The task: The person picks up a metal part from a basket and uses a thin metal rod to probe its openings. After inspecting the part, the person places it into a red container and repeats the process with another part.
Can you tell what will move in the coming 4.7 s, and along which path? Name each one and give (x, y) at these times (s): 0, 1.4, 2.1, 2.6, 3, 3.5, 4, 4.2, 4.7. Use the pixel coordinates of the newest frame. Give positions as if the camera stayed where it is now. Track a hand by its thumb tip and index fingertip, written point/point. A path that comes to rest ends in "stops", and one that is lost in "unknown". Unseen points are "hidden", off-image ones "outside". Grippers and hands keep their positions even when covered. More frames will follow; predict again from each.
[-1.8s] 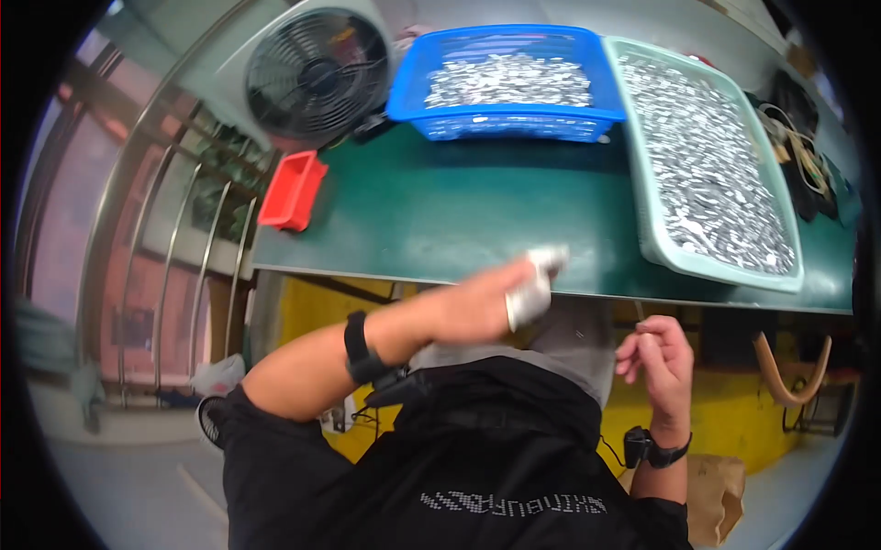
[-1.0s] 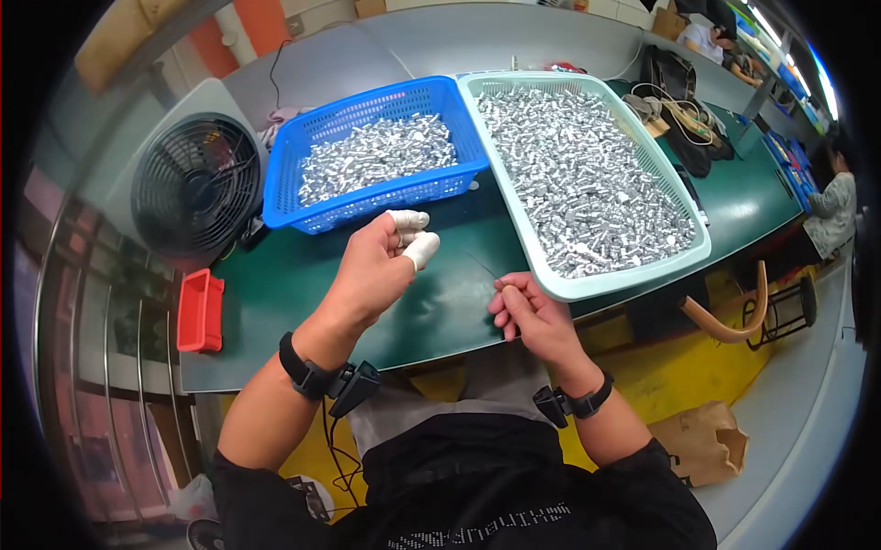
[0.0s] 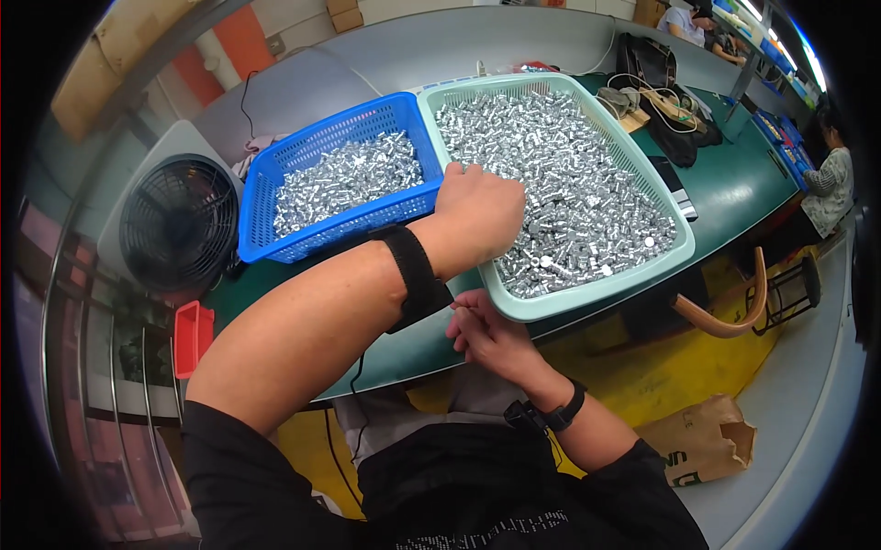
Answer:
thin metal rod: hidden (353, 261) (361, 257) (371, 316) (374, 327) (371, 327) (376, 334) stops
small silver metal part: hidden (296, 323) (302, 320) (328, 318) (328, 325) (328, 323) (329, 321) (332, 324) (334, 327)
left hand: (497, 225)/(492, 221) (293, 333)/(297, 317) (305, 332)/(302, 313) (327, 332)/(324, 315) (328, 338)/(327, 320) unknown
right hand: (458, 316)/(454, 310) (374, 282)/(368, 286) (380, 277)/(376, 283) (394, 327)/(390, 325) (403, 349)/(397, 341) (401, 348)/(397, 343) stops

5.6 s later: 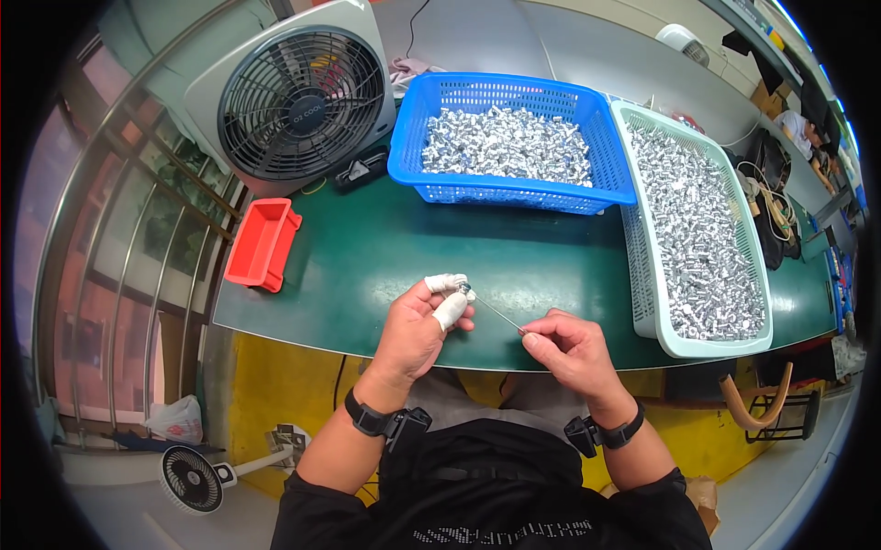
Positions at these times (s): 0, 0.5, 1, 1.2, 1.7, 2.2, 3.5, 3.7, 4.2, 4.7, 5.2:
thin metal rod: (500, 315) (497, 317) (499, 316) (500, 316) (506, 320) (511, 326) (497, 334) (501, 336) (510, 337) (487, 317) (521, 278)
small silver metal part: (464, 289) (465, 288) (467, 291) (470, 294) hidden hidden (457, 309) (469, 313) (458, 305) (447, 297) (436, 290)
left hand: (458, 300)/(463, 283) (458, 300)/(462, 284) (463, 305)/(464, 286) (467, 307)/(467, 287) (482, 310)/(485, 311) (488, 319)/(487, 318) (442, 297)/(465, 313) (459, 307)/(475, 323) (486, 315)/(493, 326) (439, 293)/(451, 293) (428, 294)/(438, 281)

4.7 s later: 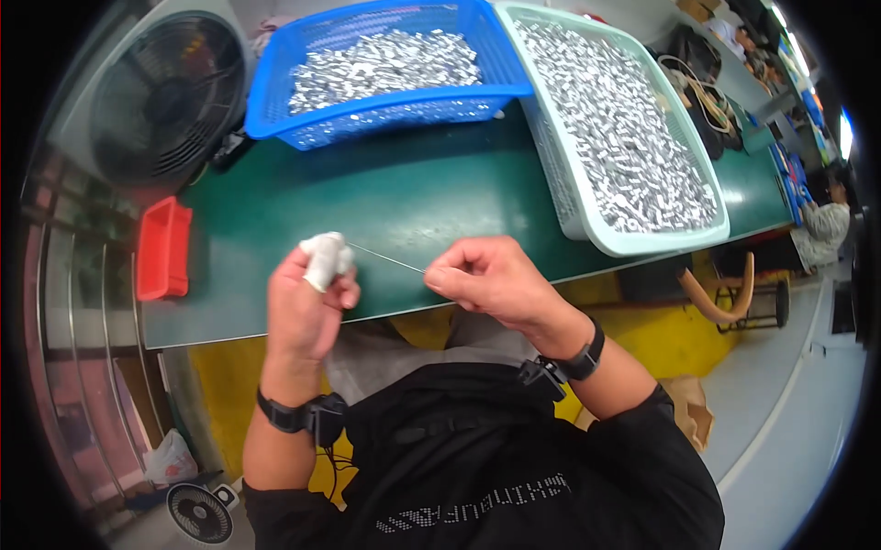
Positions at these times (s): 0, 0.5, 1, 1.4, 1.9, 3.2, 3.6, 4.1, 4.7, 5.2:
thin metal rod: (388, 258) (417, 207) (418, 246) (392, 266) (391, 273) (399, 265) (405, 269) (420, 255) (431, 235) (428, 230)
small silver metal part: (341, 249) (328, 244) (339, 243) (333, 243) (335, 247) (362, 253) (367, 258) hidden hidden hidden
left hand: (328, 246)/(343, 243) (320, 250)/(329, 234) (324, 257)/(331, 233) (319, 253)/(334, 233) (319, 253)/(336, 235) (353, 256)/(359, 250) (365, 267)/(365, 256) (341, 277)/(335, 270) (325, 252)/(330, 244) (317, 242)/(323, 227)
right hand: (431, 275)/(434, 285) (444, 247)/(434, 244) (450, 271)/(445, 264) (438, 294)/(433, 291) (434, 299)/(430, 298) (444, 282)/(443, 280) (445, 283)/(444, 284) (459, 272)/(459, 272) (472, 255)/(468, 257) (471, 250)/(467, 252)

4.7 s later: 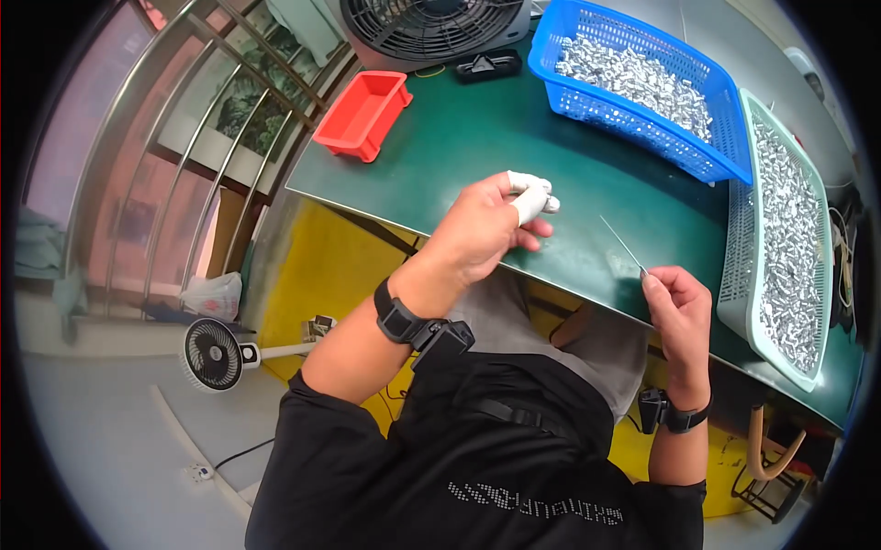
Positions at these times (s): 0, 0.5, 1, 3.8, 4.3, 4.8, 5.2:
thin metal rod: (625, 245) (625, 239) (619, 251) hidden (604, 255) stops
small silver metal part: hidden hidden (562, 214) hidden hidden (518, 194) (521, 202)
left hand: (540, 204)/(545, 200) (533, 192)/(541, 183) (555, 228)/(563, 206) (555, 241)/(564, 216) (540, 221)/(549, 201) (505, 203)/(517, 194) unknown

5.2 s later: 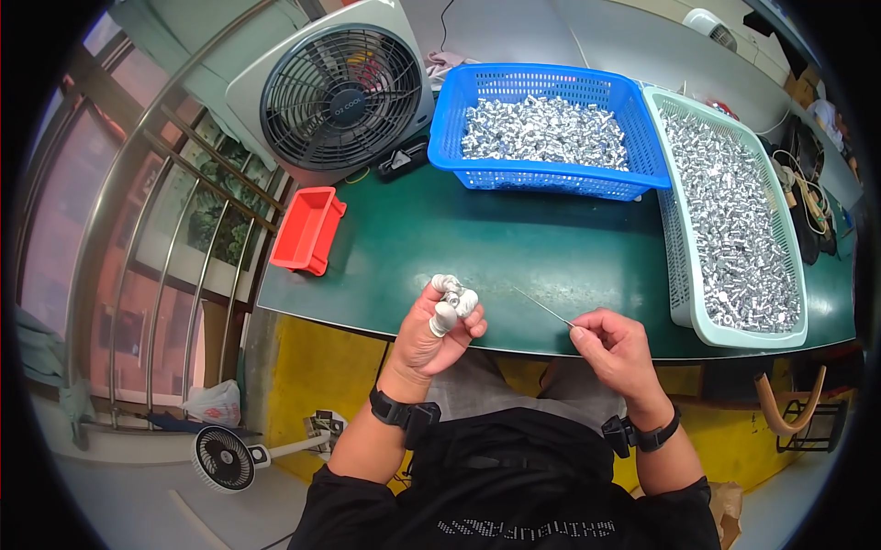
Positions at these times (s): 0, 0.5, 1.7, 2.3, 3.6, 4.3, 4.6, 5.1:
small silver metal part: (450, 284) (453, 292) hidden (468, 295) (469, 308) (465, 304) (462, 298) (464, 263)

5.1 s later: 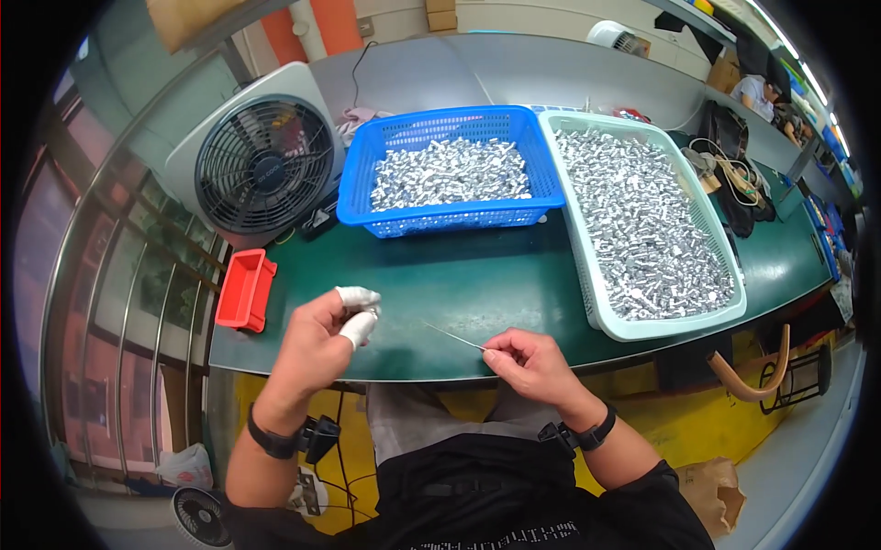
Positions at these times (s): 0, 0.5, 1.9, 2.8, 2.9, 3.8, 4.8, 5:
thin metal rod: (456, 337) (454, 334) (481, 282) (414, 250) (413, 249) (444, 243) (439, 239) (424, 239)
left hand: (371, 320)/(374, 305) (433, 191)/(426, 173) (443, 352)/(469, 336) (511, 425)/(502, 438) (512, 423)/(503, 439) (510, 398)/(519, 421) (534, 431)/(526, 413) (535, 436)/(532, 412)
right hand: (488, 357)/(486, 353) (482, 354)/(478, 348) (506, 311)/(495, 312) (442, 285)/(442, 280) (443, 286)/(443, 280) (466, 272)/(465, 268) (463, 278)/(462, 268) (462, 284)/(460, 274)

